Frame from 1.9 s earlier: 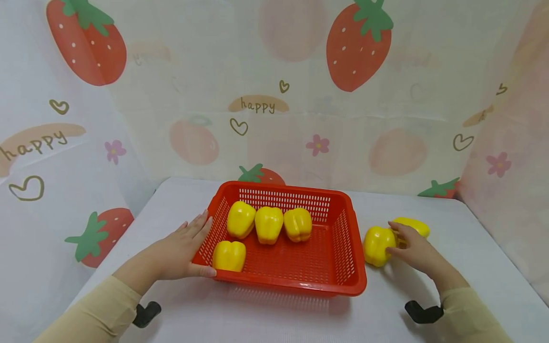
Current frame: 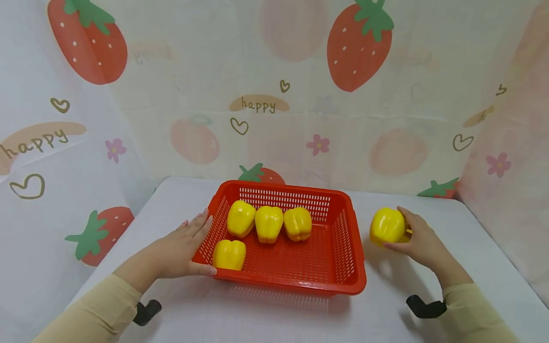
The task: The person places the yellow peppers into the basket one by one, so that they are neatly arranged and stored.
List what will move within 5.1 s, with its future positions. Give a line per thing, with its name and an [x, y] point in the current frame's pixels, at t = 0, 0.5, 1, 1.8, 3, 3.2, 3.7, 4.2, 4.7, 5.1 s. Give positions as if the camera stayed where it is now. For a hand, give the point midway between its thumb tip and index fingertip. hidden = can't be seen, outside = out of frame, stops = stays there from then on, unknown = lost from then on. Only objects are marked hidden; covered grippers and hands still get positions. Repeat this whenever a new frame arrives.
yellow bell pepper: [388, 228] [389, 208] [368, 194] [311, 196] [265, 233] [264, 236] [265, 252] [268, 253] stops
right hand: [379, 222] [381, 203] [360, 191] [307, 194] [262, 225] [261, 228] [262, 242] [264, 245] stops

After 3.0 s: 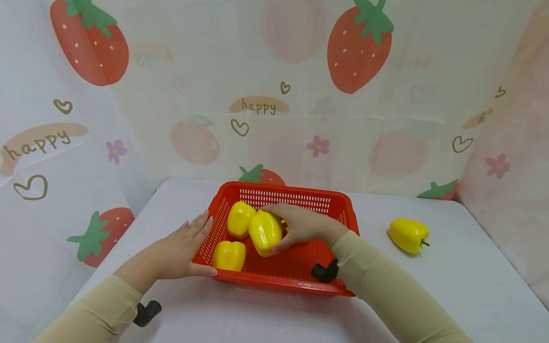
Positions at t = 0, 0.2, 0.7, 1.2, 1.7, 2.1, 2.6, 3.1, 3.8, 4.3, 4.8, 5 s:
yellow bell pepper: [265, 233] [264, 237] [265, 252] [268, 254] [267, 256] [266, 258] stops
right hand: [263, 226] [262, 229] [262, 243] [264, 246] [263, 248] [265, 248] [264, 246] [264, 243] [268, 227] [285, 215] [315, 207] [332, 204]

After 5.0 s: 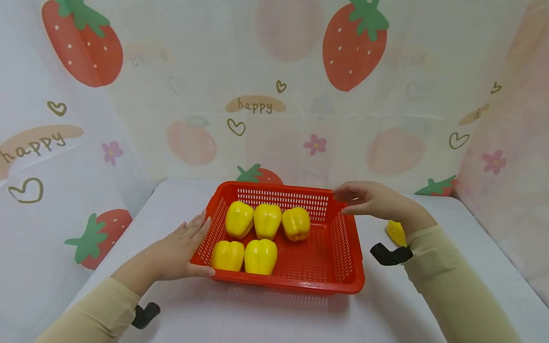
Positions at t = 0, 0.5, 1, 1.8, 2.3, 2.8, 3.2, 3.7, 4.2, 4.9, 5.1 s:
yellow bell pepper: [397, 233] [397, 233] [397, 233] [397, 233] [397, 233] [408, 232] [408, 232] [407, 232] [405, 231] [400, 235] [399, 232]
right hand: [329, 203] [362, 206] [391, 213] [410, 217] [405, 223] [400, 226] [399, 226] [399, 227] [399, 225] [393, 223] [392, 220]

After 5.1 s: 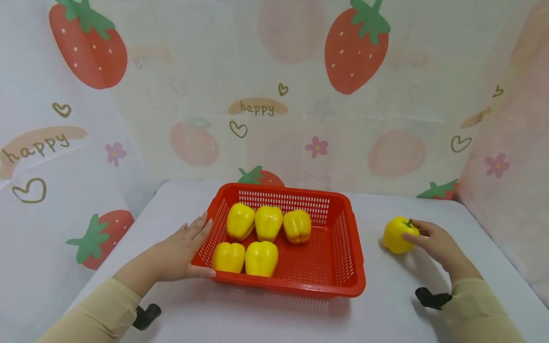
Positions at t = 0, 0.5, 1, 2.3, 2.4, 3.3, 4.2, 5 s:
yellow bell pepper: [400, 234] [399, 233] [400, 232] [399, 228] [399, 228] [404, 218] [378, 193] [327, 193]
right hand: [393, 223] [395, 220] [394, 219] [389, 225] [389, 225] [396, 217] [371, 194] [324, 194]

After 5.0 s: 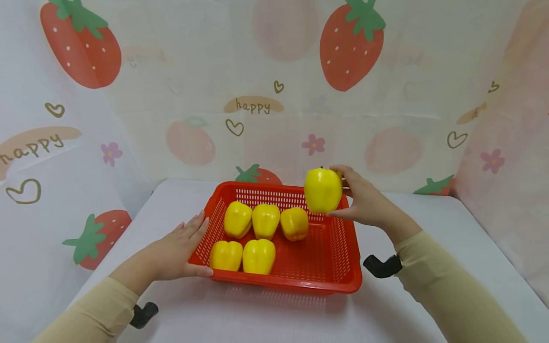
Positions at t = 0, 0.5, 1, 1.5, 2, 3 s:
yellow bell pepper: [323, 191] [300, 206] [291, 225] [291, 242] [292, 250] [293, 258]
right hand: [320, 191] [298, 204] [288, 219] [289, 236] [290, 242] [291, 250]

